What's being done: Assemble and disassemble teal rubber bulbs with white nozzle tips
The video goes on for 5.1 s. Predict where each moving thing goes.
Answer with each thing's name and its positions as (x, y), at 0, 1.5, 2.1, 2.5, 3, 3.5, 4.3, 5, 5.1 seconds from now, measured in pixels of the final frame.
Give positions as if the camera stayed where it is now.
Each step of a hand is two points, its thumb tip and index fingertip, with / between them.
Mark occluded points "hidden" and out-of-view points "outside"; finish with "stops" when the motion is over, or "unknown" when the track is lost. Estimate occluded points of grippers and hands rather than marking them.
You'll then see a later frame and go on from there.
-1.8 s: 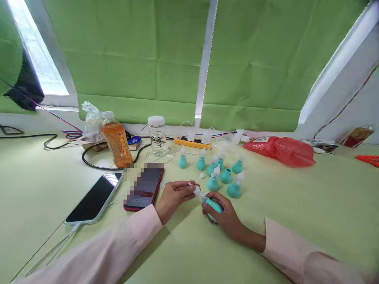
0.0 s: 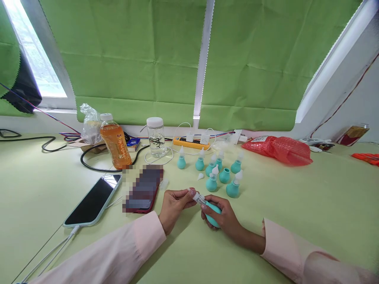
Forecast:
teal rubber bulb: (213, 214) (177, 175) stops
white nozzle tip: (195, 195) (177, 163) stops
white nozzle tip: (200, 176) (200, 176) (200, 176) (200, 176) (189, 178) (177, 181) (183, 198) stops
clear plastic nozzle collar: hidden hidden (202, 197) (211, 203) (227, 198) (253, 155) (209, 205) (201, 203) (201, 203)
left hand: (196, 192)/(199, 194) (168, 183)/(163, 180) (200, 203)/(198, 201) (199, 182)/(206, 174) (199, 182)/(203, 177) (179, 187)/(184, 182) (168, 182)/(168, 186) (199, 208)/(197, 203) (197, 207)/(196, 199)
right hand: (203, 205)/(202, 208) (200, 207)/(203, 207) (202, 202)/(203, 195) (211, 199)/(217, 202) (223, 200)/(224, 198) (256, 151)/(251, 151) (209, 211)/(204, 200) (205, 205)/(201, 198) (204, 206)/(202, 198)

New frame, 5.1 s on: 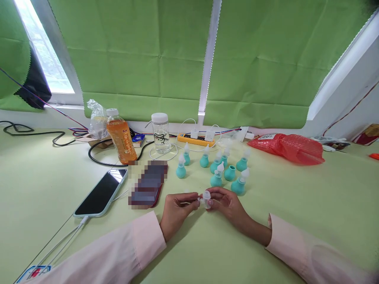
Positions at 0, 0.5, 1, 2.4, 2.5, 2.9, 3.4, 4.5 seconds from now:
clear plastic nozzle collar: (205, 199) (205, 201) (208, 198) (209, 198) (210, 198) (211, 198) (210, 199) (213, 193)
left hand: (202, 203)/(200, 195) (201, 203)/(200, 194) (199, 210)/(202, 187) (201, 207)/(207, 191) (202, 209)/(208, 191) (199, 212)/(211, 191) (201, 217)/(211, 192) (191, 201)/(197, 184)

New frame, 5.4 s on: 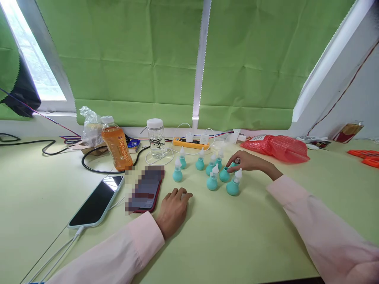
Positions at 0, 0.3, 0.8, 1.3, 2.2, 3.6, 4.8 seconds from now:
teal rubber bulb: (224, 175) (224, 176) (220, 156) (187, 194) (191, 209) (190, 194) (175, 200)
white nozzle tip: hidden hidden (188, 195) hidden hidden (184, 180) (201, 201)
clear plastic nozzle collar: (237, 161) (241, 160) (253, 157) (211, 196) (210, 204) (186, 186) (192, 203)
left hand: (184, 201)/(192, 197) (184, 202)/(193, 197) (190, 194)/(192, 185) (190, 187)/(190, 196) (202, 213)/(199, 206) (186, 186)/(193, 187) (191, 207)/(190, 203)
right hand: (229, 172)/(228, 168) (229, 173)/(228, 172) (233, 161)/(235, 160) (208, 200)/(201, 189) (206, 199)/(209, 204) (188, 209)/(195, 200) (205, 204)/(198, 199)

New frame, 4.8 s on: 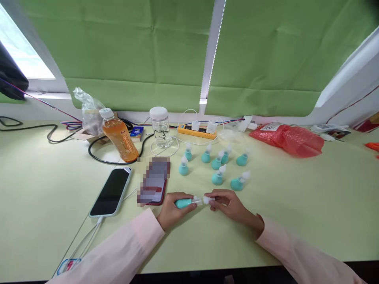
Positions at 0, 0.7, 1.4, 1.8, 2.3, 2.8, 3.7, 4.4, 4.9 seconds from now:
teal rubber bulb: (184, 169) (184, 169) (184, 169) (184, 169) (180, 173) (179, 180) (185, 190) (189, 193) (190, 193)
teal rubber bulb: (184, 204) (185, 206) (188, 208) (202, 196) (201, 194) (195, 183) (199, 196) stops
white nozzle tip: (184, 159) (184, 159) (184, 159) (183, 160) (181, 162) (182, 167) (184, 176) (187, 178) (187, 179)
white nozzle tip: (207, 200) (204, 203) (211, 201) (206, 185) (205, 182) (198, 175) (208, 187) (202, 189) (202, 188)
clear plastic nozzle collar: (198, 200) (197, 202) (201, 201) (204, 190) (203, 187) (196, 179) (204, 191) (201, 195) (201, 194)
left hand: (197, 205)/(196, 199) (199, 207)/(199, 202) (198, 207)/(203, 196) (195, 171)/(196, 159) (182, 168)/(186, 161) (183, 177)/(185, 171) (181, 181)/(189, 179) (188, 183)/(186, 178) (186, 183)/(189, 179)
right hand: (211, 203)/(204, 198) (209, 207)/(204, 203) (202, 209)/(199, 195) (204, 190)/(204, 188) (201, 193)/(203, 193) (194, 183)/(196, 181) (196, 189)/(198, 193) (188, 201)/(192, 196) (188, 201)/(192, 195)

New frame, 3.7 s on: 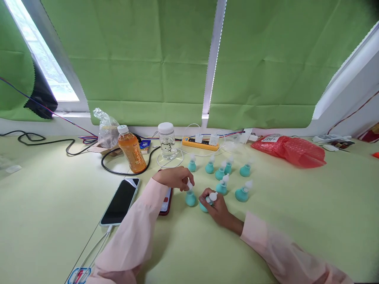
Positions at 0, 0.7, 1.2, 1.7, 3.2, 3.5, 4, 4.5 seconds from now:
left hand: (187, 190)/(194, 188) (193, 191)/(192, 186) (192, 192)/(194, 188) (189, 185)/(190, 184) (211, 196)/(205, 198) (210, 192)/(203, 199) (193, 178)/(193, 176) (196, 175)/(198, 173)
right hand: (201, 198)/(203, 202) (194, 210)/(198, 205) (194, 210)/(198, 204) (194, 208)/(201, 206) (195, 208)/(202, 206) (193, 210)/(200, 206) (193, 213)/(198, 209) (193, 212)/(197, 206)

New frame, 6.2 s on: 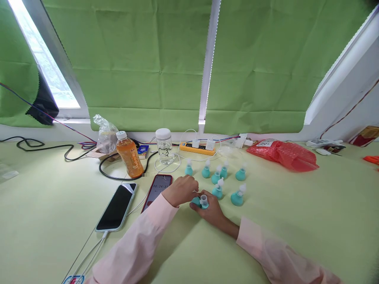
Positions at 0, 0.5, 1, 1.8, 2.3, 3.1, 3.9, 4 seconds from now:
teal rubber bulb: (196, 202) hidden hidden (201, 209) (204, 209) (203, 211) stops
teal rubber bulb: (204, 206) hidden hidden (208, 215) (215, 214) (213, 217) (211, 218) (210, 219)
clear plastic nozzle collar: (204, 200) hidden hidden (210, 211) (217, 212) (215, 215) stops
left hand: (196, 193)/(196, 193) (193, 192)/(196, 198) (190, 199)/(196, 198) (194, 206)/(194, 209) (193, 207)/(196, 207) (190, 209)/(191, 211) (190, 203)/(189, 208) (189, 202)/(189, 208)

